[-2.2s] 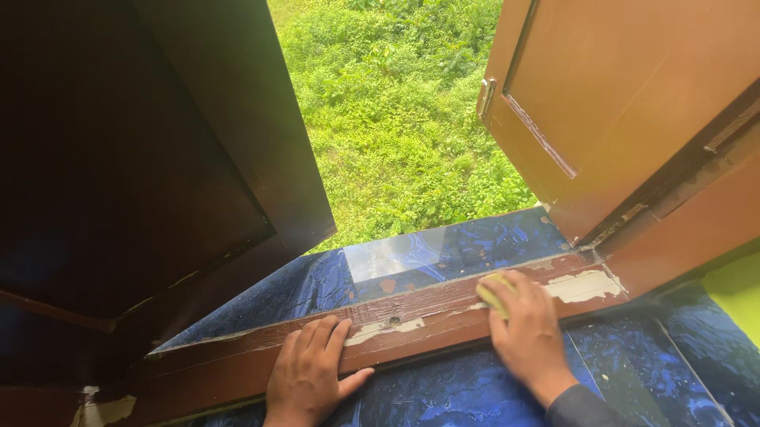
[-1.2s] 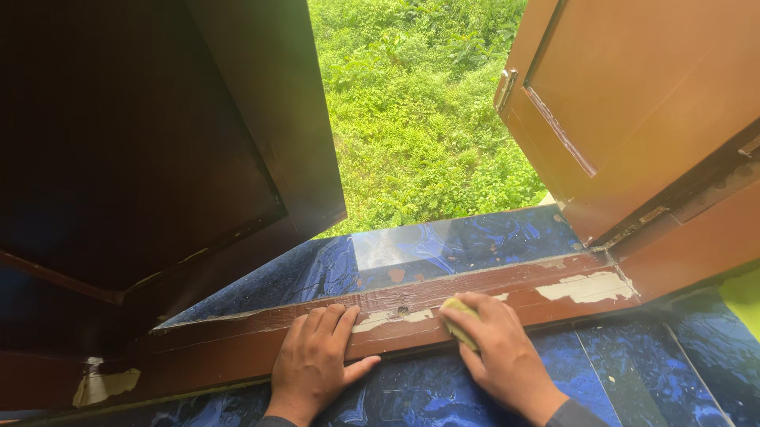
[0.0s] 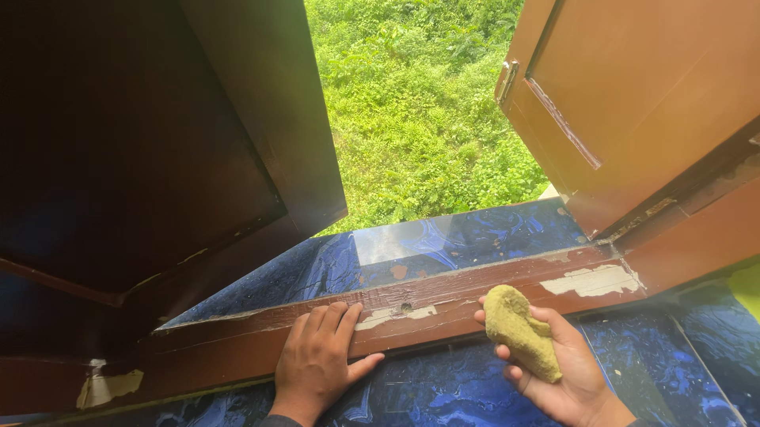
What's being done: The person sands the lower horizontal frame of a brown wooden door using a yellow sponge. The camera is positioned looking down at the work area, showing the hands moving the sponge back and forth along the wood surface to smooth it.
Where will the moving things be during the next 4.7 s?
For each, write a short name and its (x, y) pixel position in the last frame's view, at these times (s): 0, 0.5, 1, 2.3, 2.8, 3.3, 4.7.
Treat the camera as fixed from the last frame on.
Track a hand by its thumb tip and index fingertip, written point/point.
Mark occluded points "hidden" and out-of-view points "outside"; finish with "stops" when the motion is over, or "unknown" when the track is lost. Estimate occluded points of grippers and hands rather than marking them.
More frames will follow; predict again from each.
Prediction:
yellow sponge: (520, 331) (516, 329) (506, 341) (492, 298) stops
left hand: (381, 359)/(357, 303) (380, 357)/(357, 303) (383, 354)/(356, 304) (456, 306)/(457, 289) (458, 305)/(452, 278) (455, 305)/(451, 280) (456, 295)/(457, 291)
right hand: (531, 310)/(489, 302) (529, 311)/(488, 300) (518, 316)/(477, 307) (481, 310)/(482, 277) stops

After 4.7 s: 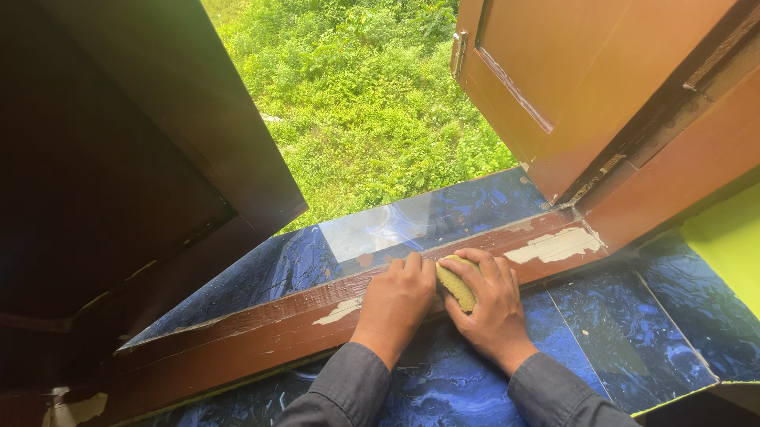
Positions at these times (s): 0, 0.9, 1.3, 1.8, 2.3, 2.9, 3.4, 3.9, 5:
yellow sponge: (456, 281) (454, 283) (455, 283) (454, 283) (454, 285) (454, 283) (456, 273) (424, 286) (353, 325)
left hand: (421, 282)/(421, 278) (415, 283)/(415, 280) (416, 281)/(416, 277) (427, 284)/(412, 277) (411, 267)/(404, 269) (423, 328)/(419, 281) (357, 346)/(353, 294) (293, 362)/(266, 295) (283, 371)/(271, 300)
right hand: (448, 295)/(445, 261) (447, 295)/(445, 262) (447, 295)/(444, 262) (445, 294)/(443, 263) (445, 296)/(443, 264) (445, 296)/(443, 263) (451, 290)/(441, 255) (422, 298)/(415, 266) (356, 345)/(334, 313)

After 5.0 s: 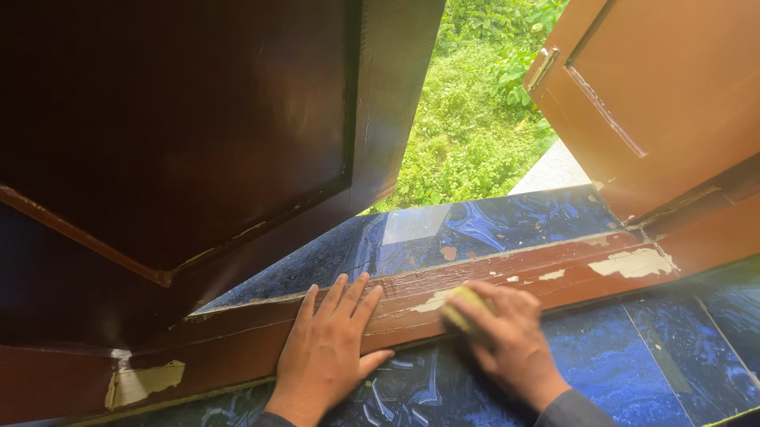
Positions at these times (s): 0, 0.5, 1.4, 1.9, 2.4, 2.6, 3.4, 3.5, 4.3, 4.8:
yellow sponge: (468, 311) (475, 306) (600, 284) (571, 250) (571, 247) (571, 258) (548, 222) (541, 218) (549, 218) (549, 224)
left hand: (391, 354)/(378, 280) (394, 353)/(379, 282) (496, 327)/(465, 269) (507, 267)/(503, 269) (533, 293)/(526, 286) (545, 299)/(538, 288) (523, 269)/(520, 246) (527, 268)/(526, 252) (528, 278)/(490, 230) (534, 273)/(501, 246)
right hand: (466, 332)/(451, 297) (477, 328)/(465, 299) (602, 300)/(591, 267) (579, 258)/(569, 233) (577, 256)/(568, 231) (574, 267)/(565, 240) (555, 230)/(543, 207) (545, 224)/(533, 202) (555, 221)/(543, 200) (552, 227)/(539, 206)

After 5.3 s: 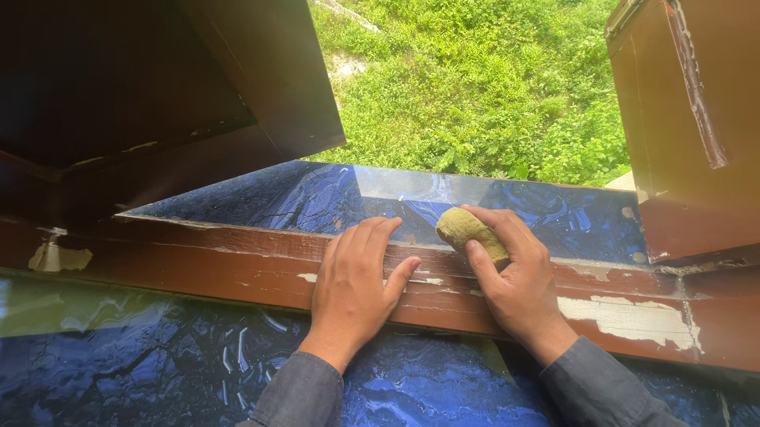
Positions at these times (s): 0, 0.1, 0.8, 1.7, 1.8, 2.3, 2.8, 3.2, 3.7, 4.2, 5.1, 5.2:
yellow sponge: (469, 236) (468, 235) (438, 250) (419, 221) (421, 222) (419, 223) (411, 222) (410, 228) (387, 244) (379, 259) stops
left hand: (418, 262)/(397, 222) (421, 266)/(403, 231) (351, 247)/(345, 236) (344, 207)/(340, 208) (316, 201)/(325, 198) (306, 300)/(326, 254) (312, 304)/(334, 243) (343, 306)/(351, 259) (356, 291)/(347, 251) (344, 288)/(346, 255) (338, 287)/(347, 271) (339, 288)/(347, 271)
right hand: (472, 243)/(467, 208) (472, 243)/(466, 208) (430, 260)/(425, 224) (408, 224)/(425, 197) (412, 223)/(431, 197) (408, 223)/(428, 197) (401, 223)/(419, 199) (398, 227)/(415, 201) (379, 252)/(382, 217) (375, 276)/(365, 245) stops

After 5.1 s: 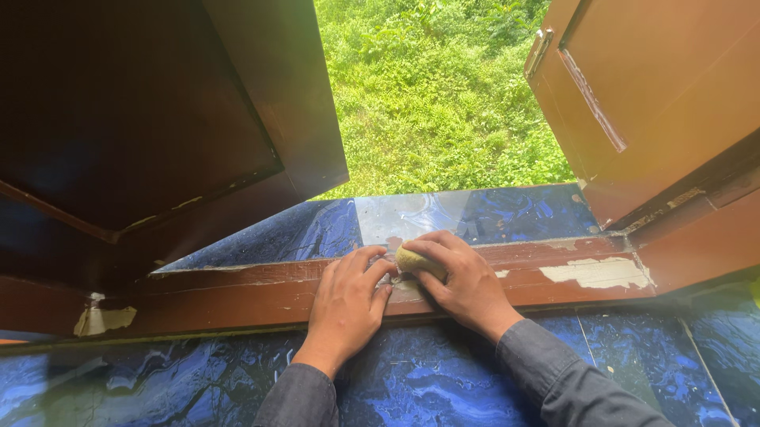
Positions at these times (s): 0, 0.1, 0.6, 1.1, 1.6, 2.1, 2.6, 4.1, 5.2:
left hand: (389, 288)/(392, 273) (389, 288)/(393, 273) (396, 299)/(395, 275) (411, 321)/(395, 274) (410, 321)/(398, 273) (406, 322)/(398, 271) stops

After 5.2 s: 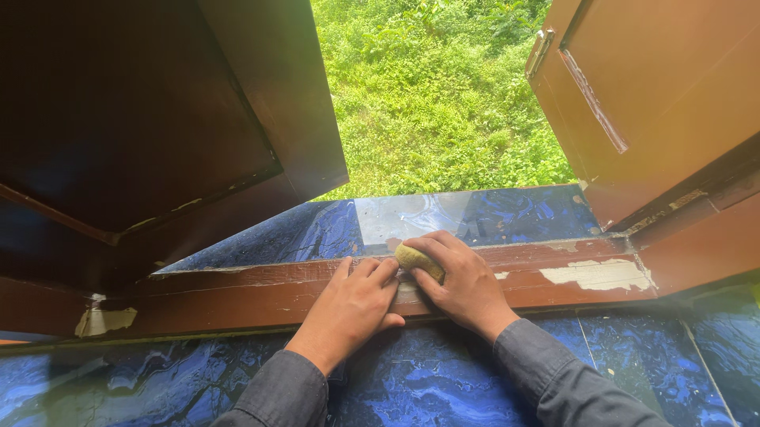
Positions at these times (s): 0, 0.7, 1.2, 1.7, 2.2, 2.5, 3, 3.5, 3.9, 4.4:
yellow sponge: (418, 260) (419, 258) (420, 251) (417, 276) (556, 278) (560, 262) (564, 270) (614, 283) (537, 307) (516, 297)
left hand: (401, 324)/(393, 277) (407, 312)/(382, 251) (404, 312)/(378, 254) (398, 317)/(374, 268) stops
right hand: (416, 272)/(408, 243) (418, 274)/(409, 245) (418, 270)/(408, 240) (428, 301)/(408, 283) (554, 300)/(546, 269) (553, 284)/(547, 252) (567, 288)/(553, 258) (603, 296)/(600, 267) (549, 315)/(541, 280) (521, 313)/(511, 280)

